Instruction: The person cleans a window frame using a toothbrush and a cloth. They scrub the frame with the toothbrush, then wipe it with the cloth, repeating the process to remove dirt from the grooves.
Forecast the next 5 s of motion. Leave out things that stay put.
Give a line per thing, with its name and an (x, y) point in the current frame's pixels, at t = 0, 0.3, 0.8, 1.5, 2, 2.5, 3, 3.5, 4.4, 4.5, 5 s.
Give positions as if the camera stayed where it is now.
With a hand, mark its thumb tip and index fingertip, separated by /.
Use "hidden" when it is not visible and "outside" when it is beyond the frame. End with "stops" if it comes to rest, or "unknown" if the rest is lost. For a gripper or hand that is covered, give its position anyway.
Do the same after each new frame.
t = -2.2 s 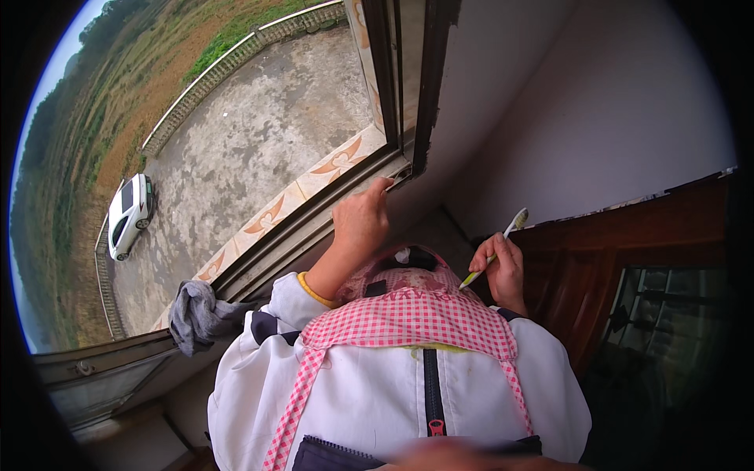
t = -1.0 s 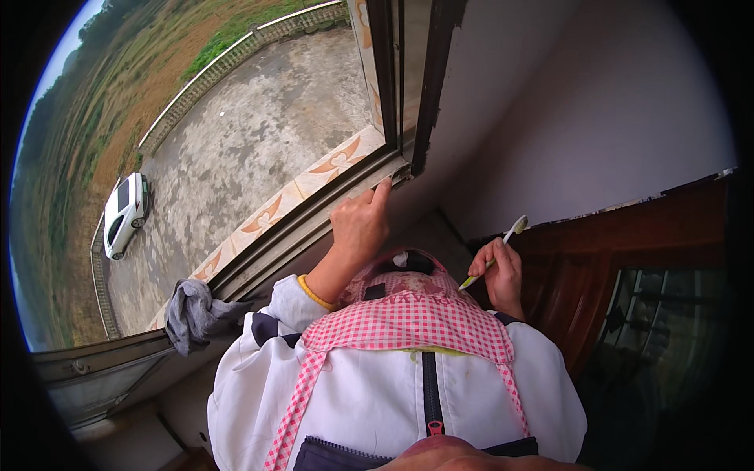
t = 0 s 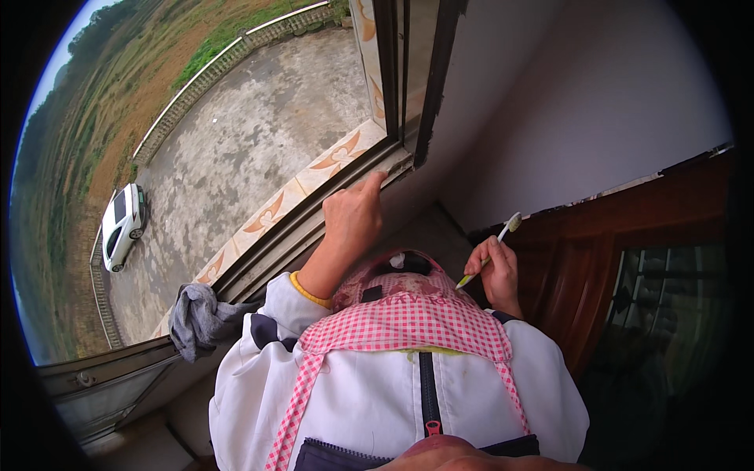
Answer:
green and white toothbrush: (490, 251) (490, 251) (490, 249) (493, 246) (496, 245) (498, 244) (494, 242) (497, 242) (495, 244) (495, 245) (483, 231)
small thin metal scraper: (392, 170) (405, 169) (403, 172) (392, 174) (398, 167) (400, 171) (405, 169) (397, 175) (405, 166) (406, 166) (407, 194)
left hand: (376, 195)/(383, 177) (388, 191)/(396, 176) (387, 203)/(393, 178) (372, 203)/(380, 180) (385, 201)/(390, 175) (386, 204)/(394, 177) (389, 193)/(395, 177) (383, 195)/(387, 182) (392, 196)/(399, 173) (394, 196)/(399, 175) (439, 243)/(444, 224)
right hand: (495, 236)/(485, 257) (495, 236)/(485, 257) (497, 235)/(483, 256) (498, 231)/(485, 252) (501, 232)/(489, 252) (503, 230)/(490, 251) (499, 227)/(489, 248) (501, 229)/(489, 249) (501, 230)/(488, 250) (502, 231)/(489, 251) (470, 224)/(459, 228)

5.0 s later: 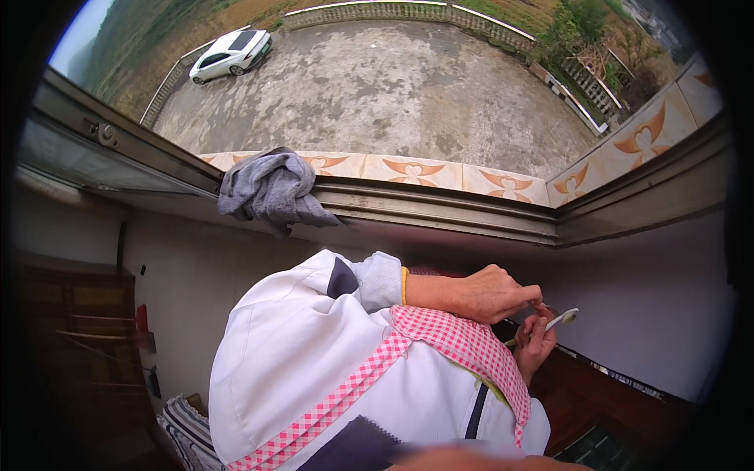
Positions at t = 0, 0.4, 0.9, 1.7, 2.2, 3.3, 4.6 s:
green and white toothbrush: (544, 327) (533, 291) (510, 269) (421, 249) (417, 267) (409, 297) hidden
small thin metal scraper: (529, 258) (519, 280) (464, 266) hidden hidden (440, 267) hidden
left hand: (520, 311)/(535, 301) (492, 292)/(514, 275) (438, 267)/(437, 262) (424, 264)/(427, 234) (418, 275)/(422, 268) (411, 301)/(414, 315) (260, 176)/(245, 167)
right hand: (542, 315)/(531, 310) (522, 279)/(517, 272) (482, 281)/(481, 267) (415, 256)/(412, 245) (412, 270)/(409, 249) (442, 281)/(434, 285) (334, 223)/(335, 210)

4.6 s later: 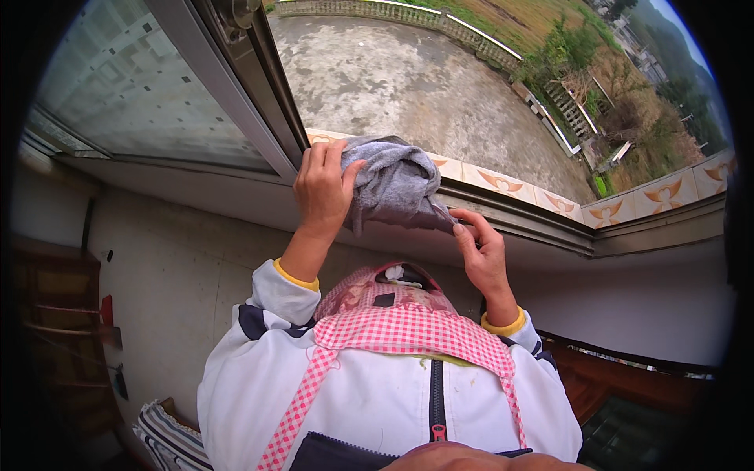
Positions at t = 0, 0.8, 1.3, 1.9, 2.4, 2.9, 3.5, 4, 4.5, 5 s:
small thin metal scraper: hidden hidden hidden (600, 220) (516, 200) (444, 187) (330, 161) (350, 167) (392, 175) hidden
gray cloth: (391, 184) (413, 203) (463, 257) (510, 262) (415, 208) (404, 214) (338, 198) (357, 197) (380, 204) (388, 198)
left hand: (358, 163)/(344, 149) (477, 270)/(478, 258) (477, 271)/(473, 251) (434, 315)/(442, 298) (359, 219)/(350, 213) (343, 244)/(337, 229) (334, 248)/(328, 232) (358, 259)/(360, 246) (366, 263)/(366, 251) (377, 264)/(377, 254)
right hand: (454, 226)/(452, 213) (501, 247)/(486, 247) (599, 298)/(586, 303) (608, 227)/(595, 224) (510, 173)/(503, 162) (470, 199)/(457, 192) (349, 181)/(336, 164) (377, 184)/(356, 168) (416, 189)/(392, 175) (447, 206)/(423, 193)

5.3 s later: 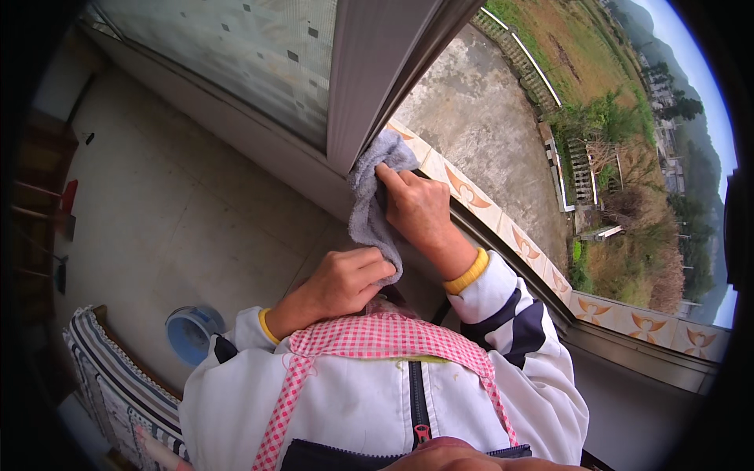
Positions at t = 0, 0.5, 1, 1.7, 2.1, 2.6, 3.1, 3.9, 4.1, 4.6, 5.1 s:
gray cloth: (373, 194) (385, 192) (424, 218) (379, 203) (358, 197) (363, 199) (370, 195) (372, 196) (384, 208) (387, 207) (406, 223)
left hand: (384, 280)/(389, 272) (386, 280)/(392, 275) (370, 290)/(380, 279) (325, 257)/(323, 243) (348, 268)/(353, 256) (369, 275)/(374, 269) (368, 275)/(377, 268) (372, 281)/(380, 274) (369, 283)/(377, 277) (371, 285)/(379, 278) (368, 290)/(378, 285)
right hand: (392, 193)/(379, 167) (408, 202)/(395, 177) (512, 251)/(501, 238) (437, 217)/(427, 200) (396, 181)/(375, 160) (394, 180)/(377, 163) (415, 201)/(397, 182) (398, 193)/(388, 165) (436, 211)/(424, 199) (436, 218)/(422, 201) (442, 245)/(429, 227)

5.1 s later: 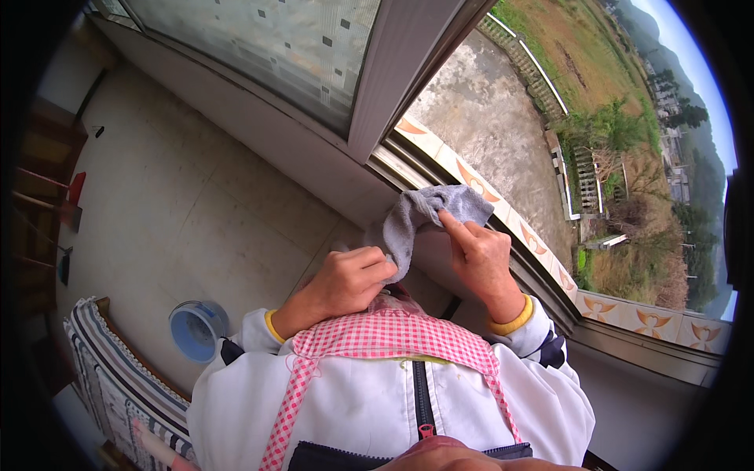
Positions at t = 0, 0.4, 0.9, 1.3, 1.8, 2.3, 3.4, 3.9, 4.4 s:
gray cloth: (421, 213) (382, 194) (400, 206) (415, 216) (394, 201) (396, 203) (464, 257) (445, 254) (453, 251)
left hand: (382, 278)/(392, 272) (362, 270)/(370, 261) (370, 275)/(379, 265) (373, 277)/(380, 267) (372, 272)/(379, 261) (367, 274)/(375, 264) (382, 278)/(396, 271) (380, 269)/(394, 259) (388, 263)/(403, 253)
right hand: (454, 236)/(442, 217) (416, 204)/(404, 181) (422, 210)/(413, 186) (448, 213)/(438, 203) (412, 211)/(403, 180) (418, 212)/(407, 184) (490, 286)/(486, 263) (499, 275)/(493, 264) (492, 273)/(488, 262)

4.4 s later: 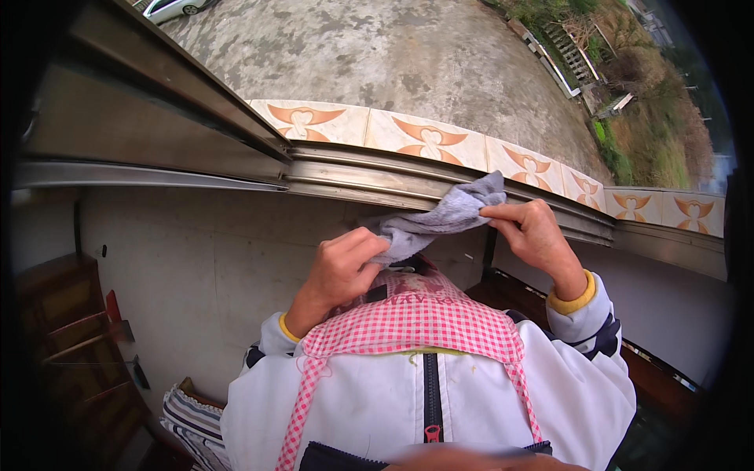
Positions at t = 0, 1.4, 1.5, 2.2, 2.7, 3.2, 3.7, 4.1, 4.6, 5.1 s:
small thin metal scraper: hidden hidden hidden hidden hidden (540, 217) (583, 249) (593, 277) (601, 277) (577, 254)
gray cloth: (438, 218) (422, 217) (424, 211) (401, 190) (428, 185) (426, 174) (538, 204) (590, 220) (601, 223) (384, 184)
left hand: (376, 260)/(383, 247) (353, 263)/(347, 246) (351, 261)/(343, 245) (362, 192)/(356, 164) (394, 195)/(386, 180) (435, 198)/(407, 172) (530, 227)/(530, 200) (574, 232)/(583, 215) (595, 223)/(597, 220) (378, 168)/(369, 161)
right hand: (493, 220)/(484, 211) (499, 205)/(491, 183) (497, 200)/(489, 177) (453, 202)/(442, 187) (459, 184)/(458, 175) (544, 231)/(545, 218) (584, 263)/(588, 255) (592, 291)/(594, 283) (598, 292)/(601, 282) (578, 269)/(582, 259)

